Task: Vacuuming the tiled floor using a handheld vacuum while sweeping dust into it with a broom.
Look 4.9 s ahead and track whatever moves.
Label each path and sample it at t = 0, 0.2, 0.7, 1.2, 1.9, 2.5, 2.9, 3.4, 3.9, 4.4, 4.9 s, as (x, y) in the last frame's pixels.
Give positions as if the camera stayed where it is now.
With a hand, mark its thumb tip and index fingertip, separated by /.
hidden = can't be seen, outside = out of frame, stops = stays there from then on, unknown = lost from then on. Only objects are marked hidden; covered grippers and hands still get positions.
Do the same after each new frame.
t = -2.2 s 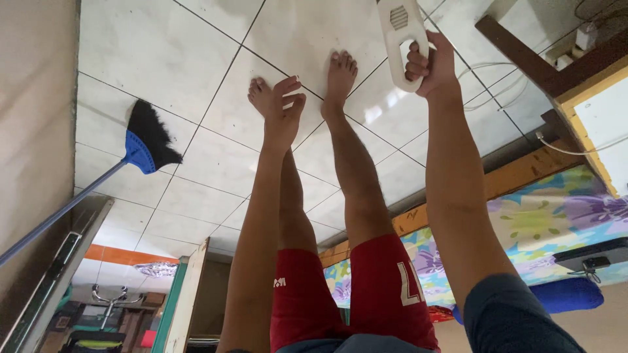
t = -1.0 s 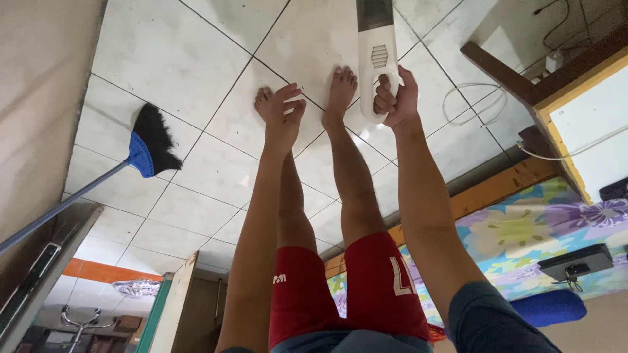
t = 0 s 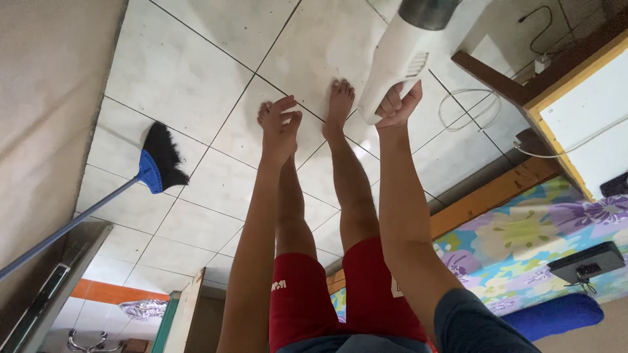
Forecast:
white and black handheld vacuum: (410, 41) (419, 34) (411, 42) (361, 34) (359, 43) (344, 49) (348, 49) (345, 54) (352, 54) (365, 39) (382, 24)
left hand: (298, 114)/(291, 97) (295, 115)/(290, 100) (288, 115)/(284, 100) (293, 119)/(288, 104) (289, 127)/(284, 114) (285, 121)/(281, 108) (287, 124)/(282, 111) stops
right hand: (416, 73)/(402, 90) (418, 70)/(406, 86) (413, 77)/(403, 93) (393, 57)/(380, 79) (382, 63)/(369, 78) (369, 61)/(358, 80) (374, 63)/(364, 80) (367, 67)/(359, 81) (378, 73)/(370, 90) (386, 76)/(374, 89) (403, 66)/(380, 81)

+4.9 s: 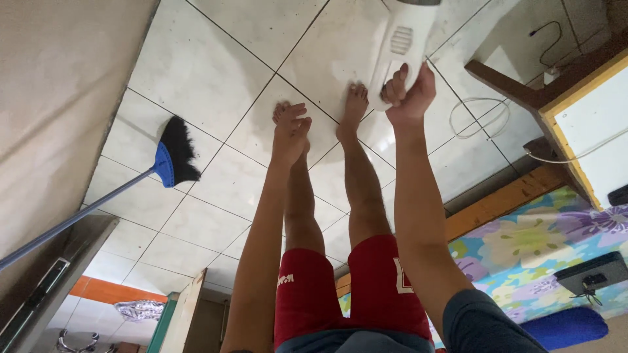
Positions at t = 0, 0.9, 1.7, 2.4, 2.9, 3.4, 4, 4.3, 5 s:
white and black handheld vacuum: (410, 20) (403, 30) outside hidden hidden outside (386, 60) (375, 63) (368, 60)
left hand: (308, 121)/(305, 106) (304, 118)/(300, 103) (259, 151)/(253, 130) (219, 185)/(202, 164) (220, 186)/(208, 168) (252, 201)/(241, 176) (300, 199)/(296, 180) (292, 188)/(286, 176) (313, 183)/(309, 173)
right hand: (428, 62)/(404, 76) (414, 63)/(389, 70) outside outside outside (407, 9)/(372, 29) (408, 94)/(390, 116) (380, 85)/(383, 99) (389, 79)/(377, 94)

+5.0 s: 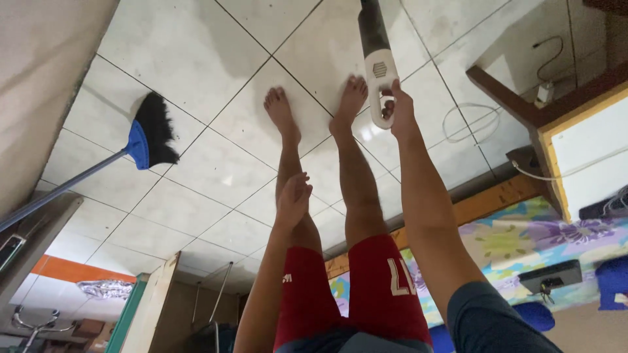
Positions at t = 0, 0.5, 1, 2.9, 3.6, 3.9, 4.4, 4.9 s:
white and black handheld vacuum: (379, 58) (379, 67) (382, 57) (362, 62) (356, 76) (349, 91) (357, 102) (383, 89)
blue broom with black bristles: (80, 176) (80, 176) (80, 176) hidden (27, 118) (60, 132) (275, 164) (337, 183)
right hand: (398, 82)/(383, 96) (395, 86)/(384, 99) (393, 78)/(391, 88) (385, 86)/(375, 99) (374, 107)/(364, 117) (362, 117)/(358, 126) (365, 126)/(360, 136) (383, 110)/(381, 118)

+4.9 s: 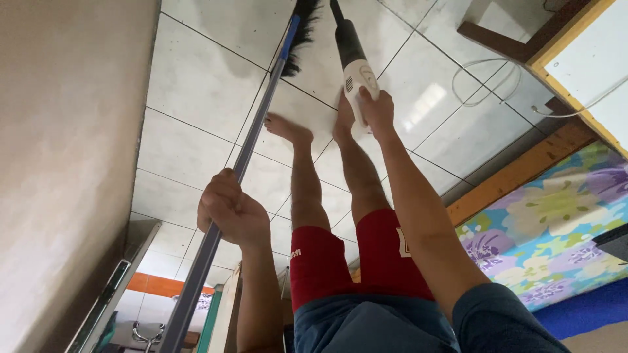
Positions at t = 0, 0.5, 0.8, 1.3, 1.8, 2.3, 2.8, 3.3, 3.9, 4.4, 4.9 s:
white and black handheld vacuum: (358, 70) (343, 71) (358, 74) (354, 79) (397, 81) (403, 79) (368, 75) (368, 69) (362, 59) stops
blue broom with black bristles: (252, 137) (261, 121) (248, 127) (260, 143) (227, 183) (191, 282) (202, 274) (216, 252) (214, 185) (210, 141) (213, 137)
left hand: (209, 190)/(227, 213) (234, 163)/(251, 184) (214, 180)/(234, 199) (222, 195)/(241, 214) (179, 225)/(208, 240) (149, 291)/(183, 304) (163, 283)/(192, 294) (190, 260)/(215, 271) (190, 215)/(209, 235) (182, 186)/(200, 205) (185, 178)/(203, 196)
right hand: (362, 88)/(366, 97) (358, 93)/(359, 103) (371, 96)/(371, 108) (369, 101)/(370, 113) (423, 100)/(397, 108) (426, 95)/(408, 121) (396, 93)/(394, 115) (391, 81)/(383, 100) (384, 71)/(385, 89) (380, 70)/(382, 86) (387, 69)/(383, 88)

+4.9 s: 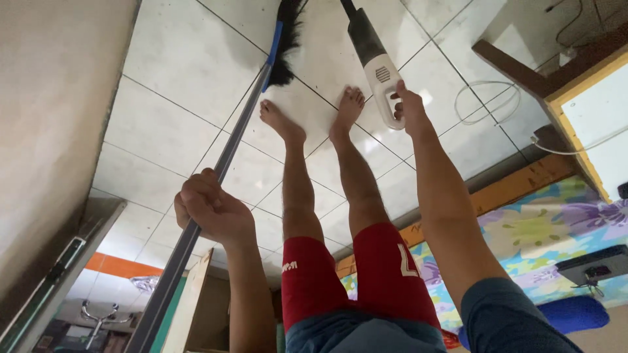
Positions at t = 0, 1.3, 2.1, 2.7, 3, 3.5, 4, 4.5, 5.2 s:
white and black handheld vacuum: (379, 64) (387, 78) (382, 92) (385, 90) (388, 87) (386, 85) (367, 91) (384, 80) (376, 58)
blue broom with black bristles: (231, 147) (238, 154) (243, 150) (237, 148) (234, 150) (231, 150) (244, 144) (233, 149) (214, 150)
left hand: (185, 185)/(204, 207) (178, 210)/(198, 232) (175, 212)/(203, 231) (170, 221)/(199, 236) (168, 223)/(193, 241) (190, 221)/(198, 242) (213, 207)/(219, 230) (198, 208)/(210, 231) (181, 209)/(192, 231)
right hand: (400, 76)/(392, 96) (414, 91)/(397, 109) (407, 99)/(400, 118) (408, 101)/(401, 118) (410, 99)/(402, 116) (410, 97)/(401, 115) (394, 99)/(388, 115) (395, 104)/(390, 112) (387, 76)/(386, 92)

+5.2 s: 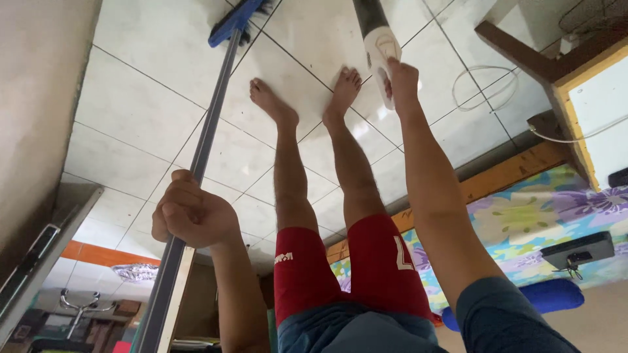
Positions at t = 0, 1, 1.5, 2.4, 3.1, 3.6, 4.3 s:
white and black handheld vacuum: (380, 38) (374, 22) (367, 24) (366, 19) outside outside outside
blue broom with black bristles: (208, 132) (183, 127) (181, 130) (173, 132) (141, 148) (112, 162) (105, 141)
left hand: (171, 199)/(184, 223) (137, 197)/(158, 223) (139, 199)/(157, 223) (136, 198)/(151, 223) (45, 246)/(91, 256) (23, 233)/(65, 244) (34, 201)/(70, 216)
right hand: (390, 59)/(388, 76) (385, 42)/(386, 61) (384, 40)/(378, 61) (393, 39)/(379, 55) (357, 23)/(365, 32) (359, 2)/(366, 13) (376, 3)/(378, 17)

